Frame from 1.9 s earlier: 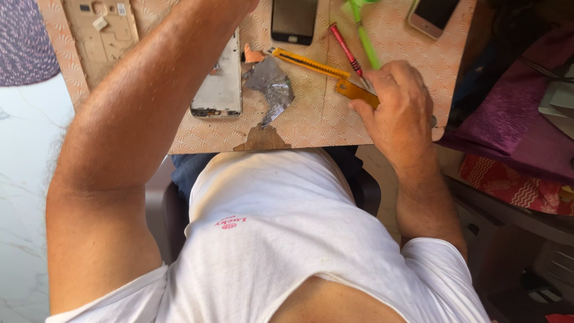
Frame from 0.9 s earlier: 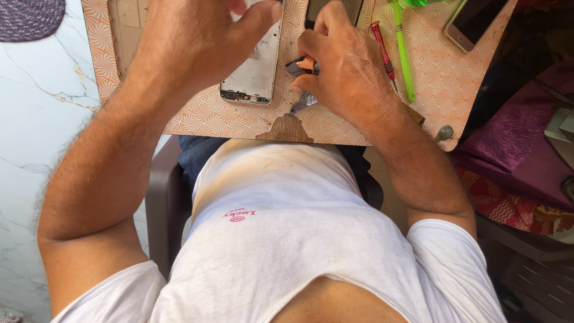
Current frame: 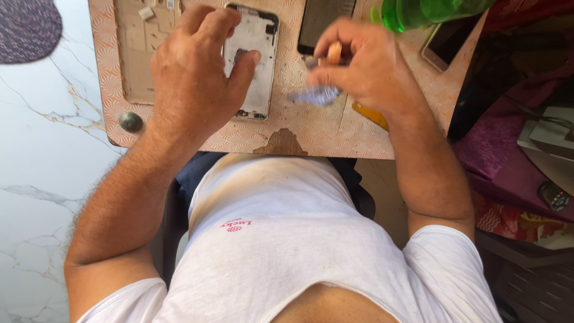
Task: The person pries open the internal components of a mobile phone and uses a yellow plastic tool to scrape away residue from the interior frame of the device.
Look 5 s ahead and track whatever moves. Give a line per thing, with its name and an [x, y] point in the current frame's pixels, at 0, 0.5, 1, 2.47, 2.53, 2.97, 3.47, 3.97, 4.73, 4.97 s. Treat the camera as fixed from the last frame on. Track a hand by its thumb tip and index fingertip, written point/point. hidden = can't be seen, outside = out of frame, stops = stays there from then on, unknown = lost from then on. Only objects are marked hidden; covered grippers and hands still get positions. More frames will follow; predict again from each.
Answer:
opened phone chassis: [250, 63] [250, 63] [250, 63] [198, 92] [198, 93] [201, 95] [206, 99] [243, 88] [252, 87] [255, 88]
crumpled silver foil film: [320, 90] outside hidden hidden hidden hidden hidden hidden hidden hidden
flat yellow scraper: [370, 115] [370, 115] [370, 115] [370, 115] [370, 115] [370, 115] [370, 115] [372, 121] [324, 113] [276, 115]
left hand: [252, 56]/[237, 26] [255, 87]/[247, 66] [239, 105]/[218, 70] [166, 68]/[173, 79] unknown
right hand: [308, 75]/[318, 53] outside [296, 47]/[304, 21] [309, 143]/[314, 131] [305, 132]/[310, 127] [308, 177]/[305, 168] [315, 173]/[315, 160] [377, 135]/[385, 118] [333, 129]/[342, 119] [284, 136]/[284, 113]

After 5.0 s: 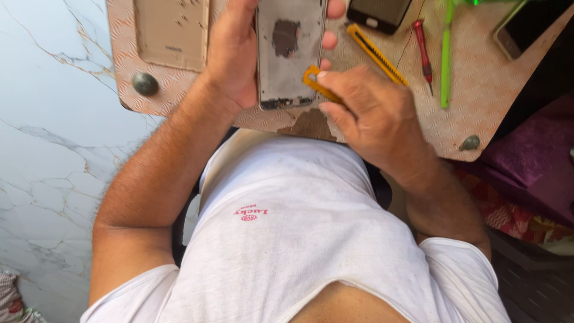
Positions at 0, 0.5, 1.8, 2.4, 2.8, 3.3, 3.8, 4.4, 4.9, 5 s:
opened phone chassis: [290, 40] [287, 38] [290, 40] [297, 43] [296, 44] [296, 40] [297, 46] [298, 44] [296, 48] [297, 49]
flat yellow scraper: [325, 88] [304, 64] [318, 66] [318, 57] [318, 53] [322, 45] [322, 41] stops
left hand: outside outside outside outside/[315, 8] outside outside [265, 6]/outside outside [269, 6]/outside [269, 5]/outside
right hand: [315, 106]/[322, 79] [308, 91]/[301, 64] [317, 88]/[319, 60] [322, 69]/[326, 67] [316, 66]/[330, 62] [323, 60]/[327, 56] [322, 56]/[333, 55] [327, 58]/[333, 59] [325, 54]/[338, 52] [325, 53]/[340, 53]

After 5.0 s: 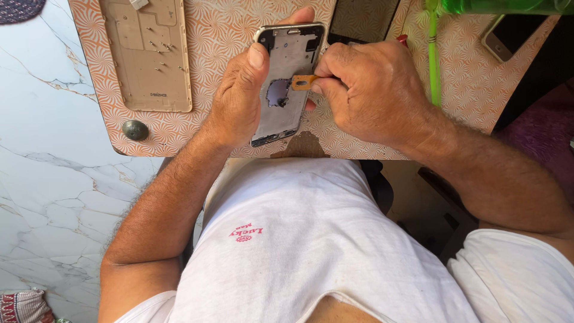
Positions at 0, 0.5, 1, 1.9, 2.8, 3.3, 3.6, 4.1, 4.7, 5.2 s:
opened phone chassis: [285, 85] [282, 81] [283, 77] [280, 76] [277, 65] [281, 64] [280, 64] [281, 68] [282, 73] [274, 71]
flat yellow scraper: [307, 83] [310, 84] [297, 101] [315, 123] hidden hidden hidden hidden [345, 120] [345, 120]
yellow utility knife: [343, 60] [343, 60] [343, 60] [343, 60] [343, 60] hidden hidden hidden hidden [358, 67]
left hand: [253, 50]/[299, 21] [239, 39]/[294, 13] [242, 43]/[282, 45] [234, 27]/[295, 25] [229, 15]/[275, 9] [243, 19]/[282, 11] [243, 23]/[280, 13] [240, 25]/[279, 13] [240, 15]/[301, 27] [225, 12]/[295, 16]
right hand: [314, 81]/[328, 81] [316, 84]/[327, 82] [303, 105]/[307, 105] [326, 125]/[335, 125] [295, 88]/[278, 85] [292, 87]/[288, 83] [291, 82]/[291, 86] [291, 90]/[285, 88] [332, 71]/[330, 73] [358, 75]/[366, 71]

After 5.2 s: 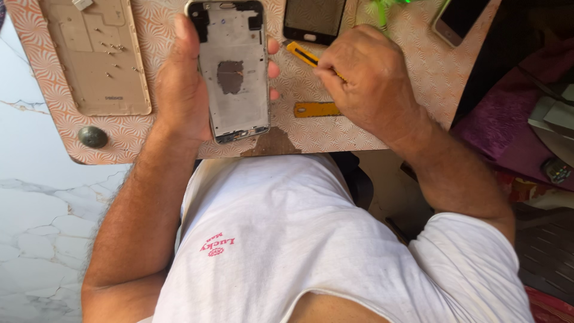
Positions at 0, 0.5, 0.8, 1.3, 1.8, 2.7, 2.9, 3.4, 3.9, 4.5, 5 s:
opened phone chassis: [233, 72] [236, 72] [239, 73] [242, 73] [246, 76] [231, 81] [208, 77] [72, 80] [56, 106] [56, 82] [48, 94]
flat yellow scraper: [321, 109] [321, 109] [321, 109] [321, 109] [321, 109] [321, 109] [321, 109] [371, 74] [391, 93] [359, 72] [347, 89]
yellow utility knife: [312, 59] [295, 82] [279, 95] [278, 103] [274, 100] [339, 77] [333, 77] stops
left hand: [172, 16]/[249, 17] [181, 14]/[253, 19] [186, 28]/[257, 23] [192, 26]/[257, 26] [200, 36]/[263, 31] [191, 47]/[248, 35] [143, 57]/[215, 36] [11, 90]/[53, 77] [41, 85]/[65, 81] [41, 74]/[55, 76] [49, 76]/[58, 84]
right hand: [319, 70]/[325, 65] [307, 85]/[310, 72] [292, 99]/[293, 90] [293, 108]/[293, 106] [291, 107]/[295, 109] [356, 106]/[360, 91] [351, 121]/[351, 101] [384, 97]/[398, 89] [387, 104]/[397, 94] [353, 84]/[370, 68] [352, 98]/[348, 94]

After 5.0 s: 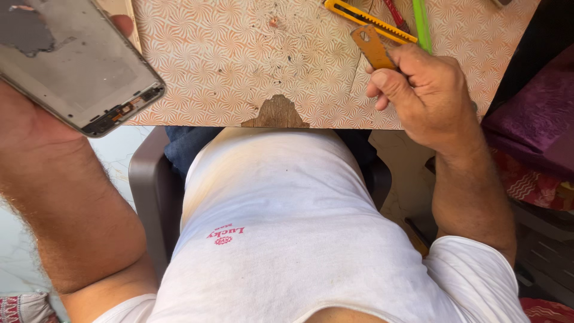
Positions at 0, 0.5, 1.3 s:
opened phone chassis: [45, 45] [231, 63] [245, 53]
flat yellow scraper: [377, 52] [337, 84] [279, 82]
left hand: [47, 26]/[57, 35] [199, 21]/[200, 42] [222, 72]/[195, 32]
right hand: [380, 72]/[375, 67] [345, 101]/[344, 91] [295, 110]/[272, 76]

